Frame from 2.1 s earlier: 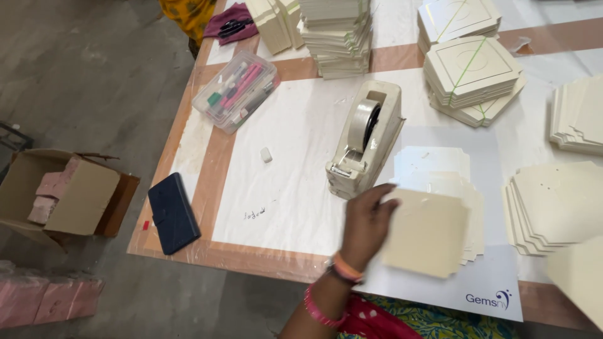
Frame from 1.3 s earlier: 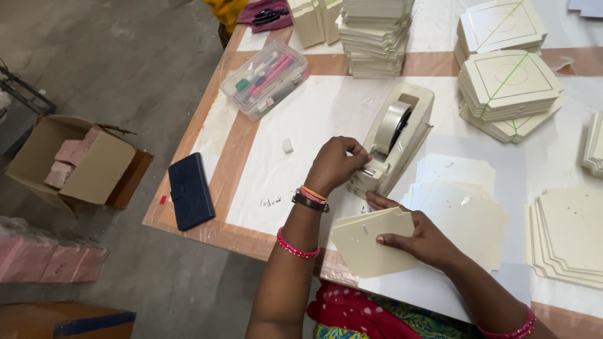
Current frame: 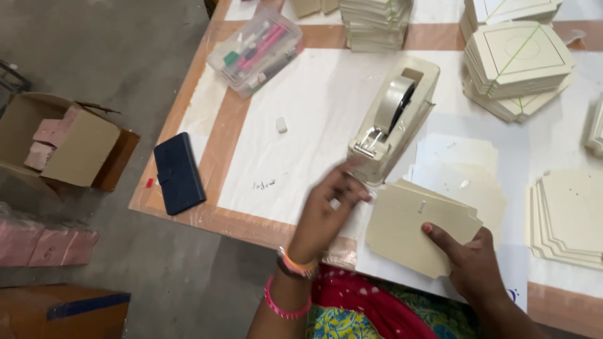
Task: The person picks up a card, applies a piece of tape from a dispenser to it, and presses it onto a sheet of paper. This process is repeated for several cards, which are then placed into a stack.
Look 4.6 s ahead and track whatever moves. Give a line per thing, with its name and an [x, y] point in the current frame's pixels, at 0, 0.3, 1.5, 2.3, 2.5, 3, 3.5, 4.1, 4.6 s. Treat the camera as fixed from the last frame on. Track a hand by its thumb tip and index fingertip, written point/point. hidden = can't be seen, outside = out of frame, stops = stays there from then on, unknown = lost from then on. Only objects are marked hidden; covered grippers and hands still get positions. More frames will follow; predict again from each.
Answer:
bunch of cream cards: [419, 226] [433, 238] [439, 250] [435, 255] [433, 256] [463, 257] outside [372, 227] [371, 228]
cream notched card: hidden hidden hidden hidden hidden [451, 257] [470, 213] [463, 206] [463, 206]
left hand: [366, 196]/[366, 166] [409, 226]/[400, 190] [422, 233]/[388, 189] [432, 233]/[397, 203] [413, 215]/[404, 210] [417, 222]/[411, 209] [426, 183]/[424, 167] [367, 141]/[362, 146] [366, 155]/[356, 135]
right hand: [426, 229]/[424, 226] [424, 241]/[420, 233] [453, 243]/[450, 232] [443, 248]/[444, 250] [440, 251]/[449, 256] [476, 253]/[472, 247] [602, 314]/[599, 301] [375, 230]/[368, 187] [377, 228]/[372, 181]

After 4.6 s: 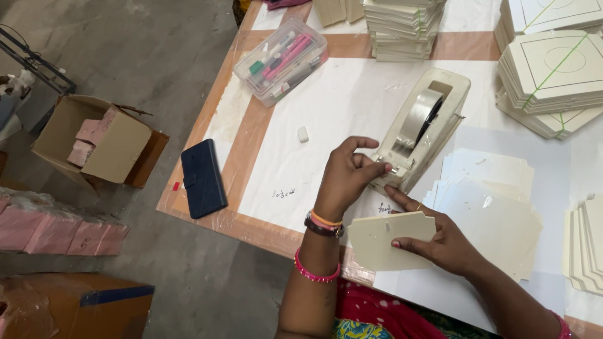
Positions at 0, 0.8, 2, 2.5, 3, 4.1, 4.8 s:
bunch of cream cards: [391, 241] [453, 256] [459, 266] [464, 270] [474, 275] outside [395, 238]
cream notched card: hidden hidden hidden hidden [475, 275] [479, 238] [482, 221]
left hand: [388, 166]/[378, 146] [382, 201]/[386, 169] [461, 254]/[427, 203] [466, 254]/[423, 200] [444, 254]/[432, 218] [448, 211]/[440, 194] [390, 147]/[387, 151]
right hand: [397, 242]/[393, 193] [458, 258]/[458, 254] [449, 278]/[456, 265] [481, 257]/[476, 258] [492, 261]/[485, 259] [578, 310]/[590, 304] [400, 244]/[390, 209]

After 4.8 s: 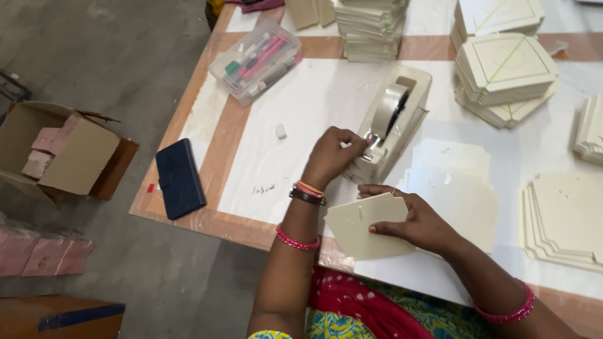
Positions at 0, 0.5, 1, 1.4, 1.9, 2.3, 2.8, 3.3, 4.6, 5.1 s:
bunch of cream cards: [369, 226] [362, 222] [377, 227] [408, 227] [417, 238] [411, 237] [423, 252] [425, 260] [553, 288] [356, 226]
cream notched card: hidden hidden hidden hidden hidden hidden hidden [425, 260] [430, 209] [444, 201]
left hand: [362, 140]/[359, 144] [362, 152]/[355, 134] [354, 164]/[351, 147] [375, 206]/[375, 175] [402, 226]/[388, 196] [401, 229]/[379, 203] [413, 244]/[377, 199] [404, 226]/[394, 199] [407, 172]/[405, 155] [356, 147]/[351, 151]
right hand: [374, 231]/[364, 199] [365, 224]/[358, 190] [377, 230]/[375, 213] [404, 232]/[405, 227] [404, 245]/[404, 234] [403, 250]/[409, 233] [438, 238]/[433, 237] [437, 247]/[439, 250] [558, 287]/[560, 276] [360, 224]/[351, 189]

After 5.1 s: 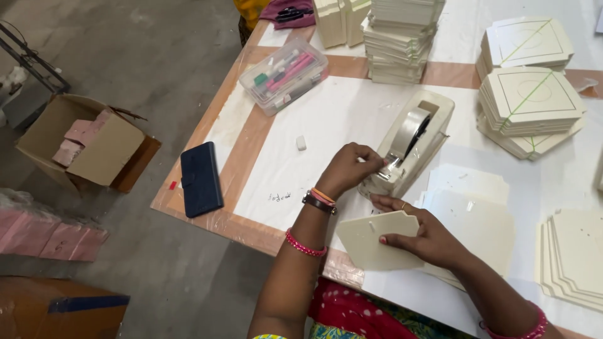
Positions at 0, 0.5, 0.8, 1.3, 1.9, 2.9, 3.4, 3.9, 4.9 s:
bunch of cream cards: [379, 241] [379, 239] [386, 235] [433, 256] [437, 261] [452, 270] [477, 267] [470, 268] [481, 275]
left hand: [383, 163]/[378, 166] [380, 170]/[370, 144] [372, 178]/[368, 161] [378, 200]/[381, 177] [427, 251]/[415, 211] [424, 230]/[402, 193] [453, 269]/[437, 221] [444, 256]/[433, 223] [447, 256]/[442, 209]
right hand: [383, 240]/[376, 204] [381, 236]/[373, 212] [388, 234]/[385, 216] [438, 252]/[437, 250] [429, 271]/[431, 262] [462, 264]/[465, 260] [494, 259]/[487, 252] [486, 260]/[482, 253] [496, 277]/[490, 274]

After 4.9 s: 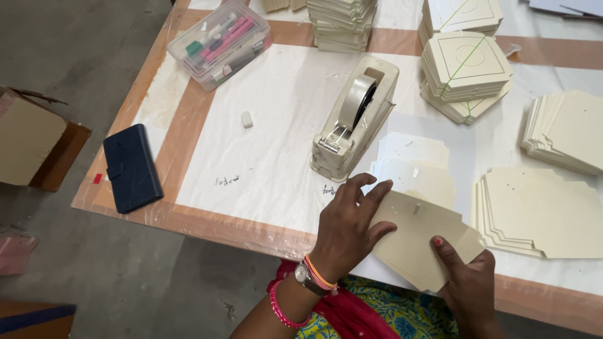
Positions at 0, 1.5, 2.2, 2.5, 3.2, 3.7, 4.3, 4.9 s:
bunch of cream cards: [426, 242] [426, 269] [326, 221] [325, 223] [379, 207] [392, 231] [392, 230] [384, 228]
cream notched card: [417, 240] [421, 201] stops
left hand: [395, 228]/[388, 181] [362, 142]/[359, 128] [331, 135]/[329, 130] [326, 145]/[317, 125] [320, 157]/[318, 137] [370, 216]/[373, 178] [376, 218]/[364, 178] [380, 213]/[359, 179]
right hand: [439, 240]/[433, 238] [443, 265]/[435, 246] [335, 215]/[326, 200] [335, 215]/[324, 200] [397, 203]/[392, 197] [397, 225]/[389, 217] [390, 236]/[387, 230] [382, 239]/[383, 231]

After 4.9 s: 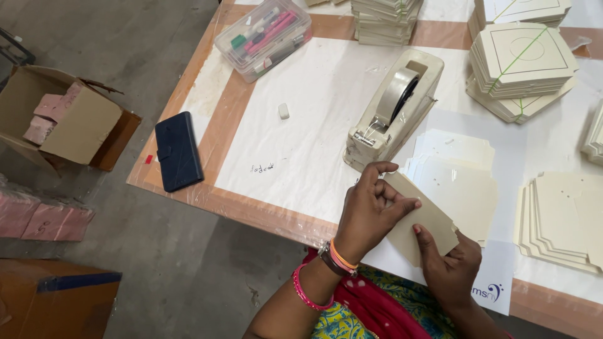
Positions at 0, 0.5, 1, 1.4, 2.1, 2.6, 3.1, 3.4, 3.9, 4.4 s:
bunch of cream cards: [420, 217] [428, 224] [424, 229] [424, 232] [423, 240] outside [405, 253] [367, 214] [363, 215] [370, 212]
cream notched card: hidden hidden hidden hidden [420, 239] [471, 228] [456, 184] stops
left hand: [417, 200]/[397, 166] [427, 206]/[387, 157] [414, 193]/[396, 171] [412, 222]/[393, 172] [402, 227]/[390, 183] [429, 189]/[433, 180] [347, 124]/[344, 112] [372, 127]/[362, 130] [366, 130]/[355, 117] [363, 145]/[361, 127]
right hand: [418, 227]/[419, 221] [444, 219]/[438, 212] [442, 222]/[438, 216] [446, 222]/[437, 218] [445, 236]/[437, 235] [569, 319]/[580, 299] [418, 240]/[408, 224] [366, 201]/[360, 169] [366, 201]/[358, 180] [376, 200]/[370, 178]

